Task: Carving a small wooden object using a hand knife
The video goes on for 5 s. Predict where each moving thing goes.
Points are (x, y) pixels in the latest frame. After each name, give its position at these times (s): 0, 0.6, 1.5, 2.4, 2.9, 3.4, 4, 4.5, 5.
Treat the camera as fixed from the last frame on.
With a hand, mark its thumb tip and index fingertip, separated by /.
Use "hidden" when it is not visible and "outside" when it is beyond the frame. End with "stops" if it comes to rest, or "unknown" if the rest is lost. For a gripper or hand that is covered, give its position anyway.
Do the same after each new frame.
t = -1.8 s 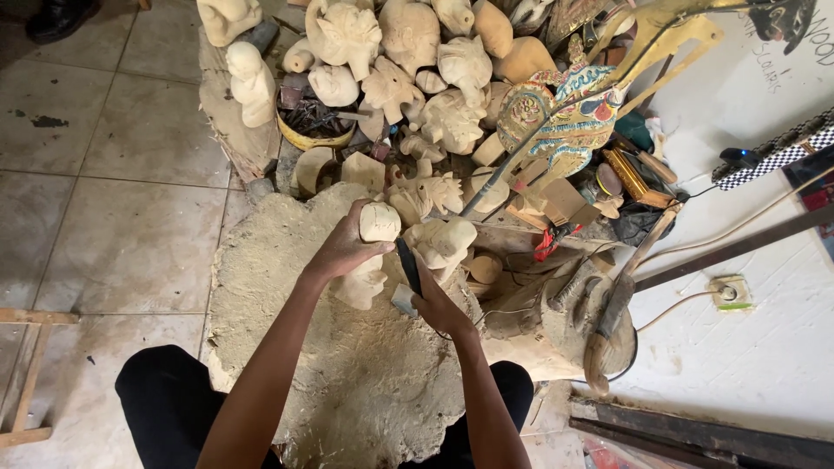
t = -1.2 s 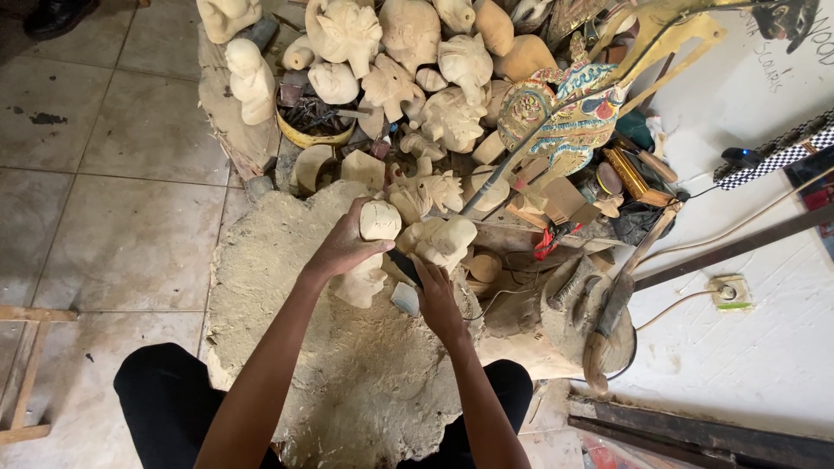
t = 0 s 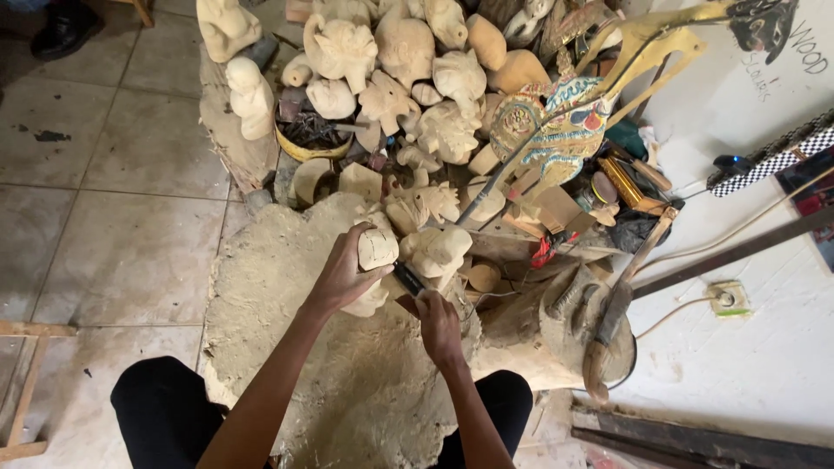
pale wooden figurine: (374, 264) (384, 272) stops
small piece of sandpaper: (422, 297) (395, 261) (405, 254) (395, 258) (399, 257) (404, 256) (401, 263) (410, 262) (419, 267)
left hand: (392, 274)/(370, 227) (408, 285)/(393, 237) (411, 285)/(395, 241) (408, 285)/(390, 241) (413, 285)/(392, 239) (410, 284)/(391, 239) (410, 282)/(396, 238) (407, 283)/(395, 242) (400, 289)/(392, 245)
right hand: (415, 301)/(419, 300) (388, 281)/(390, 262) (405, 260)/(397, 253) (389, 271)/(388, 259) (394, 273)/(392, 258) (399, 262)/(396, 255) (403, 270)/(399, 264) (413, 268)/(406, 262) (419, 269)/(412, 265)

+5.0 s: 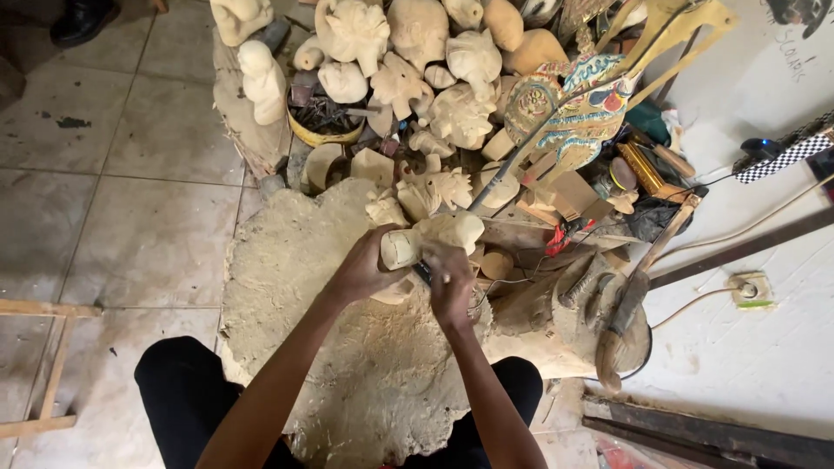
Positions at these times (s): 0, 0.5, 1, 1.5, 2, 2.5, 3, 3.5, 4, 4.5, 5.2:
small piece of sandpaper: (429, 253) (408, 253) (410, 251) (421, 243) (404, 239) (425, 225) (412, 246) (418, 244) (426, 241) (435, 262) (399, 239)
left hand: (409, 275)/(402, 230) (414, 279)/(402, 235) (414, 268)/(392, 230) (414, 279)/(398, 224) (412, 273)/(397, 223) (410, 272)/(396, 224) (410, 270)/(396, 221) (410, 270)/(395, 222) (412, 281)/(401, 223) (413, 272)/(397, 219) (398, 252)/(386, 214)
right hand: (429, 255)/(422, 251) (413, 267)/(408, 268) (412, 264)/(408, 258) (430, 248)/(423, 243) (402, 241)/(395, 245) (432, 223)/(421, 220) (412, 254)/(407, 255) (419, 252)/(414, 251) (436, 252)/(430, 253) (438, 270)/(428, 260) (400, 252)/(392, 249)

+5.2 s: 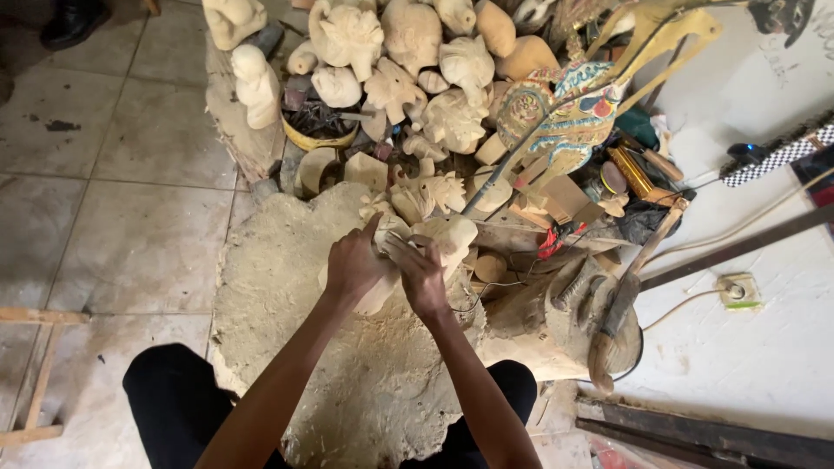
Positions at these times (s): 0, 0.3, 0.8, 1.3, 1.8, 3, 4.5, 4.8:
pale wooden figurine: (386, 261) (393, 259) (388, 263) (398, 268) (393, 267) (382, 255) (372, 258) (368, 266)
small piece of sandpaper: (394, 242) (427, 235) (429, 239) (416, 249) (409, 248) (424, 259) (414, 266) (395, 262)
left hand: (392, 256)/(380, 217) (414, 264)/(391, 220) (408, 276)/(387, 220) (410, 279)/(403, 222) (409, 279)/(398, 220) (399, 241)/(375, 205) (372, 234)/(356, 217) (367, 248)/(354, 230)
right hand: (395, 256)/(387, 252) (427, 243)/(419, 232) (431, 251)/(425, 243) (415, 249)/(407, 245) (409, 260)/(402, 253) (430, 264)/(421, 256) (413, 275)/(404, 265) (391, 273)/(384, 263)

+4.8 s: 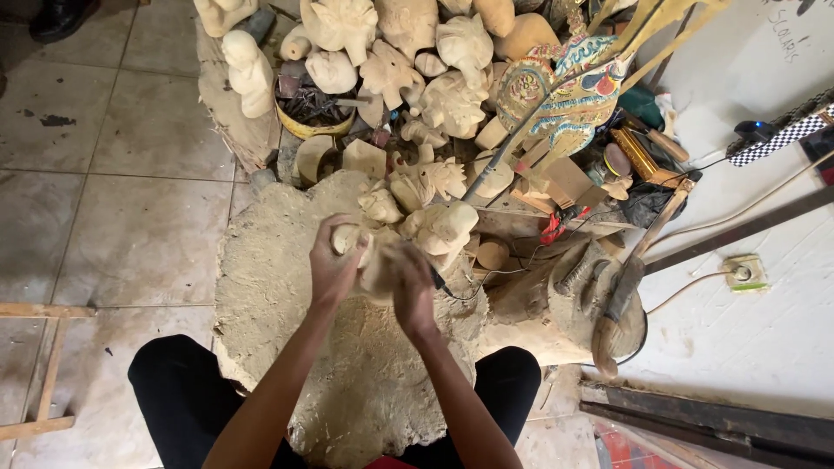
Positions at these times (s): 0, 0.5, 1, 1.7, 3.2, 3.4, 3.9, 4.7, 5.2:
small piece of sandpaper: (394, 250) (375, 248) (391, 240) (371, 256) hidden (385, 246) (391, 241) (402, 232) (398, 237)
left hand: (365, 236)/(351, 218) (357, 237)/(346, 225) (360, 251)/(346, 232) (370, 286)/(358, 252) (384, 277)/(362, 248) (389, 278)/(359, 245) (389, 277)/(359, 247) (385, 282)/(365, 247) (372, 265)/(366, 247)
right hand: (390, 261)/(382, 251) (376, 273)/(362, 265) (394, 255)/(383, 248) (378, 269)/(368, 265) (402, 254)/(386, 247) (392, 261)/(374, 255) (393, 266)/(375, 258) (404, 241)/(394, 235) (397, 247)/(388, 241)

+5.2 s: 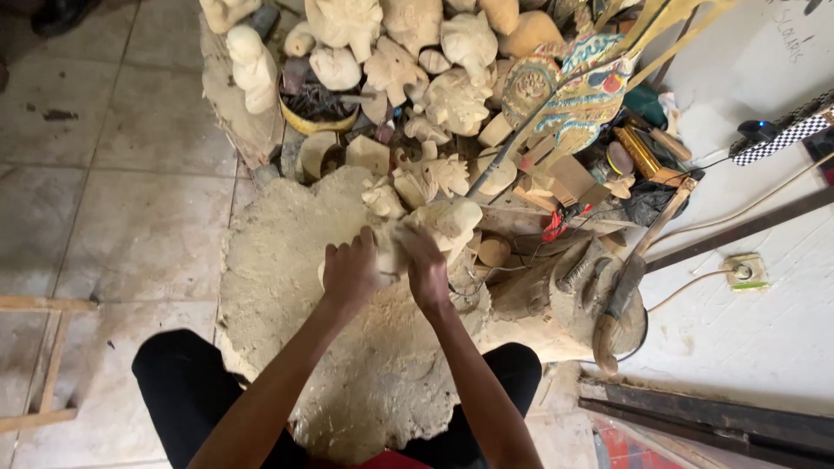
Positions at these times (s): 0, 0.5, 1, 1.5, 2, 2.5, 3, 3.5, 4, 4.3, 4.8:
pale wooden figurine: (383, 253) (382, 251) (372, 251) (370, 247) (371, 249) (376, 251) (371, 252) (355, 251) (367, 249) (379, 247) (380, 244)
small piece of sandpaper: (403, 233) (416, 237) (432, 246) (399, 243) (389, 245) (393, 261) (389, 250) (400, 238) (400, 235) (380, 251) (377, 251)
left hand: (377, 260)/(371, 243) (379, 264)/(366, 241) (397, 262)/(355, 225) (379, 280)/(349, 228) (371, 277)/(354, 226) (385, 289)/(357, 228) (386, 279)/(377, 220) (366, 248)/(345, 202) (395, 283)/(370, 210) (382, 278)/(375, 210) (383, 276)/(380, 210)
right hand: (402, 243)/(393, 237) (418, 250)/(405, 245) (439, 258)/(433, 246) (404, 252)/(396, 244) (371, 274)/(362, 270) (376, 263)/(371, 264) (393, 259)/(380, 256) (402, 249)/(392, 243) (405, 247)/(397, 248) (386, 257)/(376, 260) (387, 261)/(371, 260)

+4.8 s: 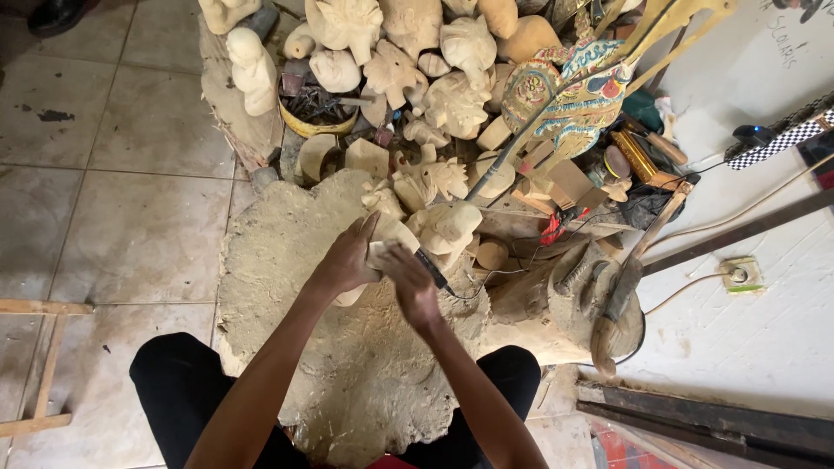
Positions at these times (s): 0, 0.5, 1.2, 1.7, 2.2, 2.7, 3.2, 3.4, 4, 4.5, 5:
pale wooden figurine: (380, 248) (381, 246) (364, 254) (372, 253) (369, 258) (373, 257) (375, 253) (378, 250) (374, 257) (378, 258) (380, 259)
small piece of sandpaper: (378, 254) (382, 249) (406, 236) (403, 235) (384, 243) hidden hidden hidden hidden hidden hidden
left hand: (383, 279)/(380, 213) (382, 279)/(378, 214) (367, 284)/(348, 241) (360, 263)/(364, 216) (373, 257)/(371, 241) (373, 247)/(373, 238) (364, 239)/(365, 232) (366, 238)/(367, 233) (369, 250)/(371, 238) (378, 250)/(380, 241) (378, 249)/(382, 240)
right hand: (388, 264)/(372, 263) (389, 263)/(374, 259) (409, 248)/(402, 245) (406, 250)/(397, 241) (383, 256)/(378, 245) (393, 248)/(389, 265) (397, 265)/(388, 258) (379, 274)/(368, 268) (386, 255)/(377, 250) (394, 263)/(389, 261) (404, 255)/(396, 250)

